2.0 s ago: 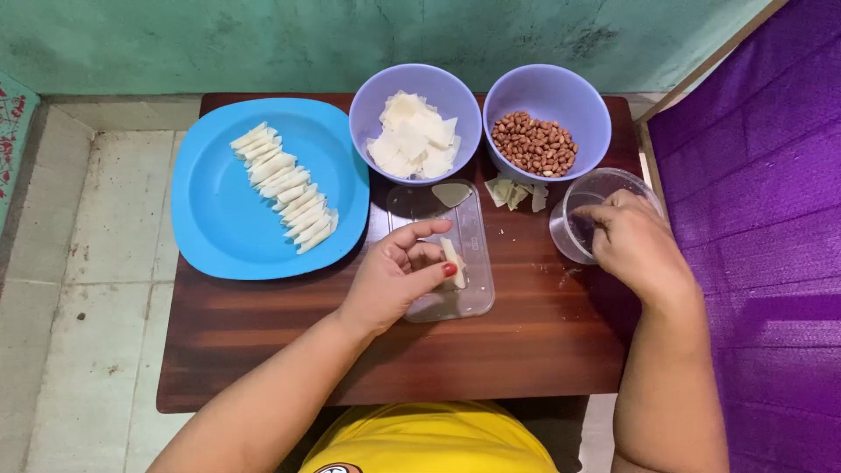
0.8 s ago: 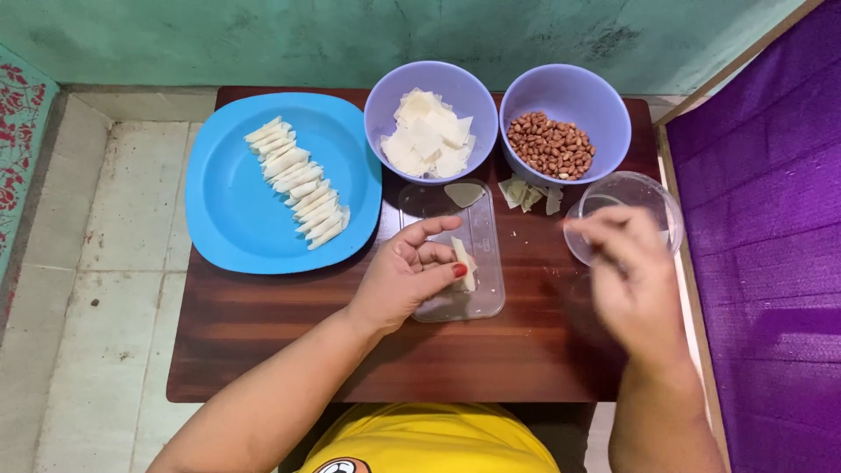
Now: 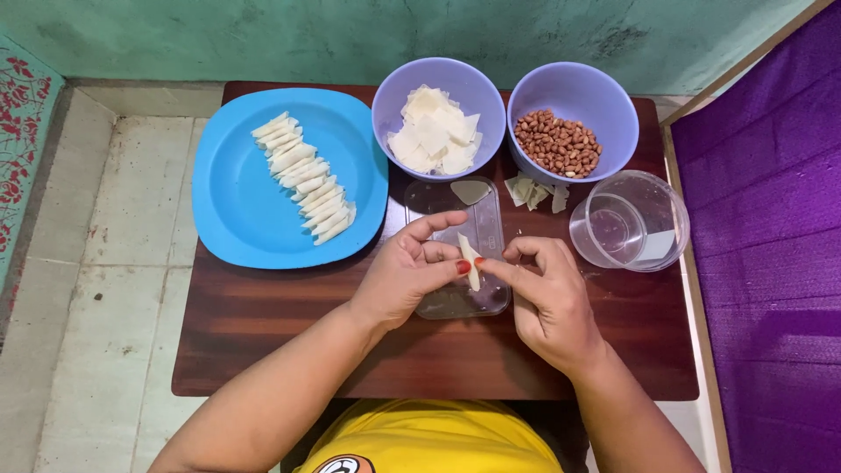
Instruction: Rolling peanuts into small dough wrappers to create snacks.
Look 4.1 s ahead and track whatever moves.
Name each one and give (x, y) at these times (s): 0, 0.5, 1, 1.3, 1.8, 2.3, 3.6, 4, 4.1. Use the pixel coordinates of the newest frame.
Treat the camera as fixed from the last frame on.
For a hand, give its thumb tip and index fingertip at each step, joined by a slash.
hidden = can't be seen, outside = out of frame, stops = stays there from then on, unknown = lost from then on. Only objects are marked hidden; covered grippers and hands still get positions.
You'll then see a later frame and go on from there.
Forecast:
left hand: (472, 272)/(468, 216) (469, 271)/(468, 217) (472, 274)/(470, 218) (468, 269)/(467, 215) (467, 270)/(465, 216) (472, 274)/(471, 214) (475, 278)/(481, 253) (473, 280)/(481, 246) (471, 278)/(478, 231)
right hand: (522, 269)/(484, 263) (523, 277)/(485, 275) (520, 275)/(483, 266) (524, 279)/(488, 270) (530, 276)/(496, 270) (526, 276)/(498, 273) (521, 274)/(505, 268) stops

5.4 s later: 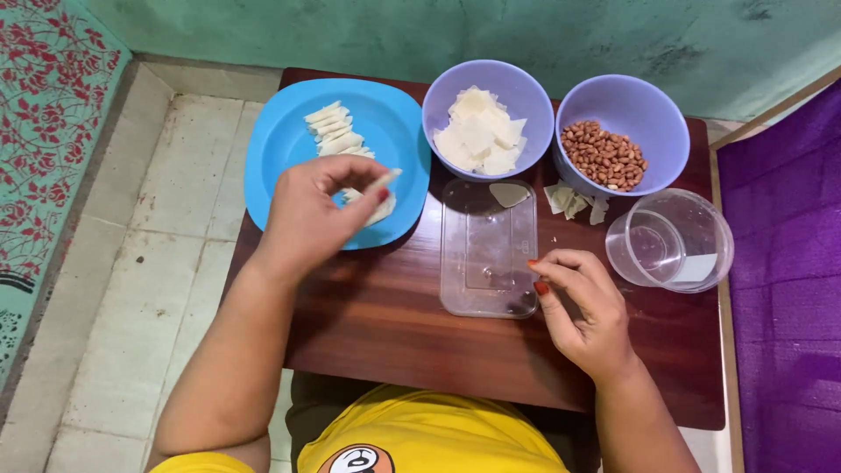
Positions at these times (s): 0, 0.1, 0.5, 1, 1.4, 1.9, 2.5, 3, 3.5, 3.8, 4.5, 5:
small rolled dough snack: (376, 187) (354, 183) (372, 206) (371, 210) (374, 209) stops
small white dough wrapper: hidden hidden hidden hidden hidden hidden hidden hidden hidden hidden (492, 133) (495, 220)
thin square dough wrapper: hidden hidden hidden hidden hidden hidden hidden hidden hidden hidden (497, 128) (505, 208)
left hand: (387, 188)/(388, 175) (364, 190)/(372, 175) (374, 204)/(373, 197) (371, 202)/(368, 191) (367, 203)/(372, 198) (370, 194)/(376, 180) (387, 186)/(390, 176) (466, 123)/(471, 128) (498, 117)/(493, 119) (485, 126)/(483, 125) (484, 117)/(489, 116) (484, 196)/(490, 196)
right hand: (541, 280)/(534, 263) (540, 280)/(533, 266) (534, 281)/(523, 272) (537, 283)/(524, 272) (538, 282)/(526, 271) (533, 279)/(529, 259) (520, 280)/(526, 251) (523, 280)/(522, 261) (523, 280)/(521, 263) stops

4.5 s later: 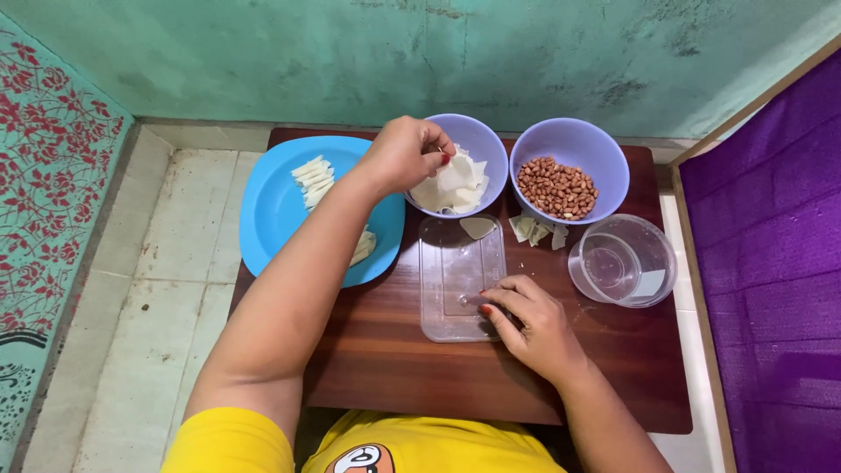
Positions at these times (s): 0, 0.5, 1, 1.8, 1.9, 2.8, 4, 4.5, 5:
small white dough wrapper: (453, 175) (460, 253) (458, 262) (463, 291) (462, 291) (462, 288) (459, 281) stops
thin square dough wrapper: (459, 169) (468, 241) (454, 240) stops
left hand: (445, 163)/(449, 161) (448, 233)/(453, 232) (447, 257)/(452, 256) (451, 296)/(450, 291) (456, 313)/(455, 304) (449, 309)/(449, 296) (449, 306)/(450, 288) (454, 300)/(451, 282) (452, 298)/(450, 284)
right hand: (485, 305)/(482, 296) (485, 304)/(482, 294) (492, 295)/(486, 288) (499, 302)/(477, 295) (506, 303)/(491, 293) (558, 179)/(552, 173) (475, 295)/(473, 290) stops

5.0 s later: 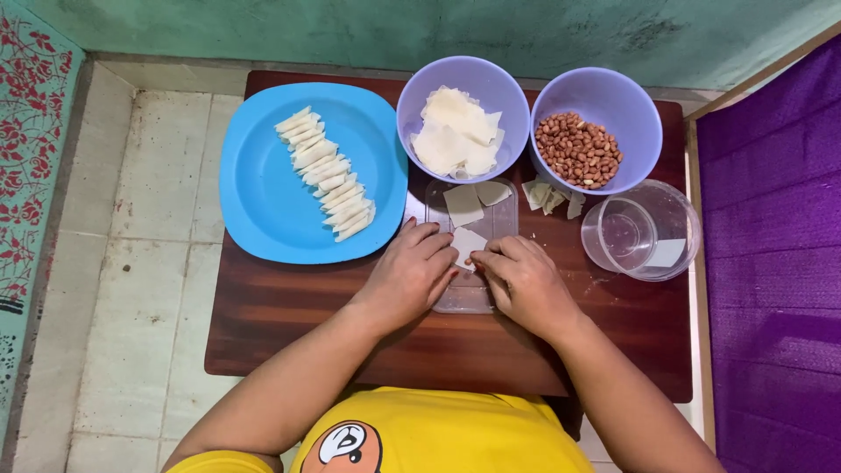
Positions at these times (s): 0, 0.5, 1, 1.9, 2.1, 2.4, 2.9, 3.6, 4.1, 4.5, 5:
left hand: (459, 269)/(457, 253) (463, 274)/(458, 265) (463, 277)/(465, 269) (467, 272)/(464, 266) (468, 272)/(464, 268) (467, 271)/(468, 265) (475, 284)/(469, 266) (471, 271)/(468, 267) (472, 273)/(468, 265) (473, 279)/(470, 273) (471, 276)/(467, 273)
right hand: (484, 264)/(477, 258) (485, 265)/(479, 261) (482, 269)/(476, 267) (481, 269)/(477, 268) (483, 276)/(479, 271) (480, 274)/(482, 274) (483, 274)/(488, 276) (479, 274)/(478, 265) (479, 272)/(479, 269) (479, 276)/(480, 275) (479, 275)/(483, 275)

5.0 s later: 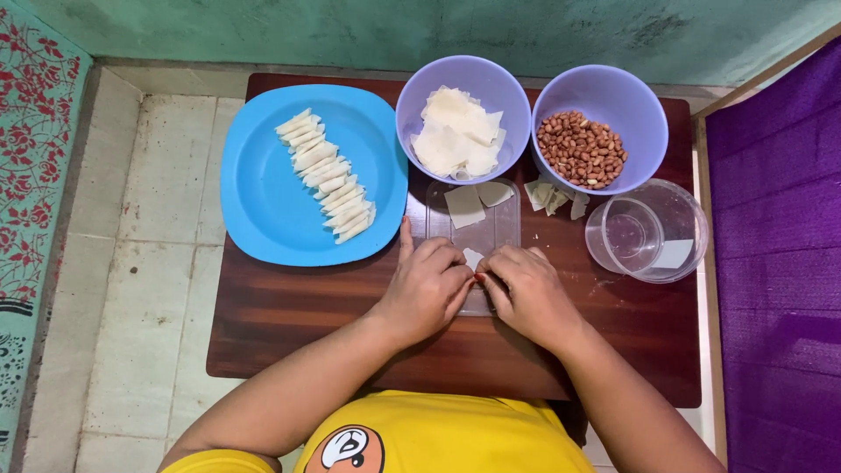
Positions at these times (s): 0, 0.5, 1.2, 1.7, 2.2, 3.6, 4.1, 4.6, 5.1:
right hand: (480, 278)/(485, 278) (482, 274)/(483, 272) (494, 271)/(478, 267) (494, 272)/(478, 265) (491, 271)/(477, 265) (489, 272)/(482, 268) (504, 268)/(481, 263) (485, 271)/(481, 259) (480, 268)/(481, 266)

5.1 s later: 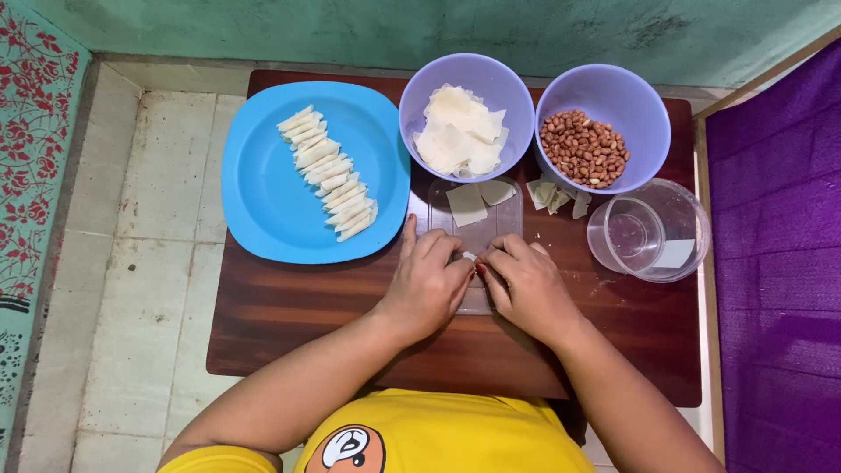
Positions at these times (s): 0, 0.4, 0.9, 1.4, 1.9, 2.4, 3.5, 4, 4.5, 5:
left hand: (469, 269)/(469, 265) (469, 265)/(468, 260) (454, 271)/(466, 263) (461, 266)/(473, 259) (456, 272)/(475, 260) (471, 276)/(470, 264) (469, 276)/(468, 264) (469, 277)/(477, 262) (485, 285)/(481, 254) (501, 302)/(488, 247)
right hand: (483, 267)/(483, 266) (502, 257)/(492, 251) (635, 228)/(619, 217) (634, 222)/(609, 216) (668, 239)/(633, 205) (528, 279)/(507, 258) (522, 264)/(487, 260) (523, 271)/(483, 241) (511, 236)/(497, 225) (513, 245)/(500, 235)

